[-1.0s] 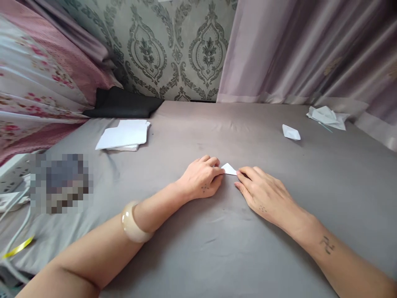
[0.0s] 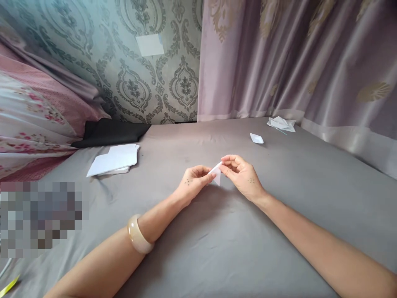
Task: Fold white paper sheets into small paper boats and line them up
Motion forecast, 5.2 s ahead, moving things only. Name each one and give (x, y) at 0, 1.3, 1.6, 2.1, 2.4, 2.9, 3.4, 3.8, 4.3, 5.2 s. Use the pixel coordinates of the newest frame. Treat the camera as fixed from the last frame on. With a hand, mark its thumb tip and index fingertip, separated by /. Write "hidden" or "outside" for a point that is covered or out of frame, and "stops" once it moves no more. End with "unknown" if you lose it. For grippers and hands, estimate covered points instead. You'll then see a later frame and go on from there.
white folded paper boat: (216, 172) (216, 167) (217, 169) (221, 185) (219, 181) (216, 170) (214, 177) stops
left hand: (217, 173)/(215, 174) (216, 171)/(217, 169) (212, 167)/(218, 170) (218, 182)/(218, 189) (221, 181)/(219, 185) (217, 174)/(213, 171) (215, 170)/(215, 174) (216, 169)/(213, 174) (217, 171)/(214, 169) (215, 171)/(214, 175)
right hand: (220, 166)/(222, 163) (219, 169)/(220, 172) (220, 170)/(217, 171) (223, 181)/(219, 183) (222, 178)/(221, 182) (218, 175)/(220, 173) (217, 172)/(214, 179) (215, 172)/(217, 184) (214, 173)/(216, 185) (217, 176)/(212, 178)

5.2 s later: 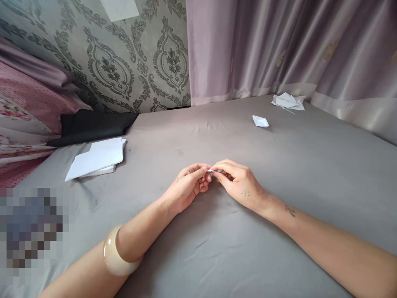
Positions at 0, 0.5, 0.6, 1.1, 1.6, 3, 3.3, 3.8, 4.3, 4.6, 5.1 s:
white folded paper boat: (211, 171) (208, 173) (207, 172) (208, 175) (208, 176) (210, 176) (209, 175) (208, 174) (206, 178) (208, 176) (207, 165)
left hand: (212, 167)/(212, 171) (213, 175)/(216, 172) (212, 174)/(214, 172) (210, 173)/(213, 172) (210, 174)/(213, 173) (199, 177)/(208, 178) (201, 177)/(204, 177) (202, 175)/(205, 178) (200, 185)/(208, 180) (202, 181)/(207, 179) (206, 169)/(205, 166)
right hand: (215, 173)/(209, 174) (216, 172)/(210, 173) (216, 172)/(209, 173) (217, 170)/(212, 175) (216, 171)/(210, 175) (224, 175)/(212, 176) (221, 178)/(214, 179) (215, 175)/(216, 181) (217, 175)/(217, 184) (215, 182)/(213, 181) (210, 169)/(213, 172)

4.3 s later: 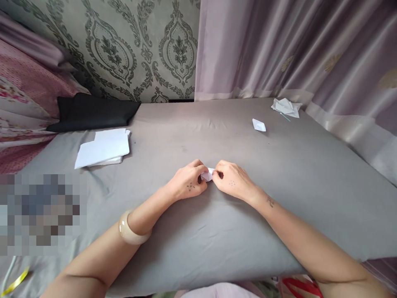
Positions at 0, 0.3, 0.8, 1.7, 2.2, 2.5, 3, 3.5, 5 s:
white folded paper boat: (208, 175) (210, 173) (211, 165) (207, 165) (212, 163) (212, 164) (209, 167) (204, 166) (206, 162)
left hand: (202, 181)/(209, 176) (204, 177)/(208, 175) (210, 169)/(209, 165) (208, 165)/(205, 159) (210, 166)/(212, 166) (212, 167)/(211, 169) (209, 161)/(205, 172) (212, 165)/(207, 178) (210, 160)/(210, 158)
right hand: (218, 173)/(217, 180) (216, 179)/(214, 178) (214, 169)/(215, 171) (210, 166)/(211, 171) (212, 167)/(215, 158) (212, 169)/(212, 172) (211, 170)/(211, 176) (209, 171)/(210, 178) (209, 168)/(203, 171)

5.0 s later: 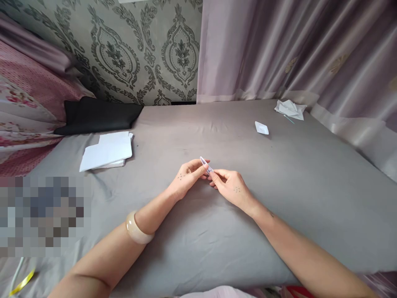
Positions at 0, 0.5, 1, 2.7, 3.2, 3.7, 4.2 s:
white folded paper boat: (207, 166) (210, 174) (208, 168) (215, 170) (214, 168) (210, 169) (213, 165)
right hand: (210, 173)/(204, 175) (208, 177)/(206, 181) (213, 173)/(210, 179) (211, 168)/(207, 175) (213, 165)/(211, 173) (217, 159)/(213, 172) (218, 160)/(218, 165)

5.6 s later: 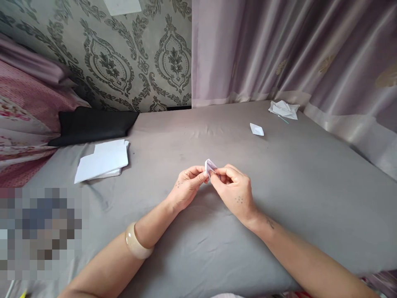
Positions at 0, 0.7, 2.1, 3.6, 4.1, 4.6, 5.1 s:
white folded paper boat: (210, 168) (208, 172) (234, 136) (246, 129) stops
left hand: (210, 174)/(210, 174) (205, 175)/(206, 175) (205, 164)/(204, 174) (208, 169)/(204, 176) (208, 168)/(204, 176) (208, 170)/(203, 176) (190, 174)/(188, 178)
right hand: (212, 173)/(212, 178) (206, 183)/(207, 181) (237, 146)/(234, 144) (266, 132)/(261, 132) (260, 135)/(260, 129) (262, 146)/(263, 139) (225, 176)/(221, 174)

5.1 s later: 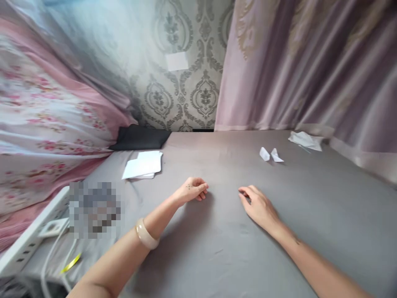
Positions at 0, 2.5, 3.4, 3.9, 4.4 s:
white paper sheet: hidden hidden (217, 180) (224, 186) (224, 187)
right hand: (242, 195)/(238, 192) (240, 194)/(237, 192) (243, 193)/(244, 179) (242, 198)/(225, 191) (240, 198)/(231, 197)

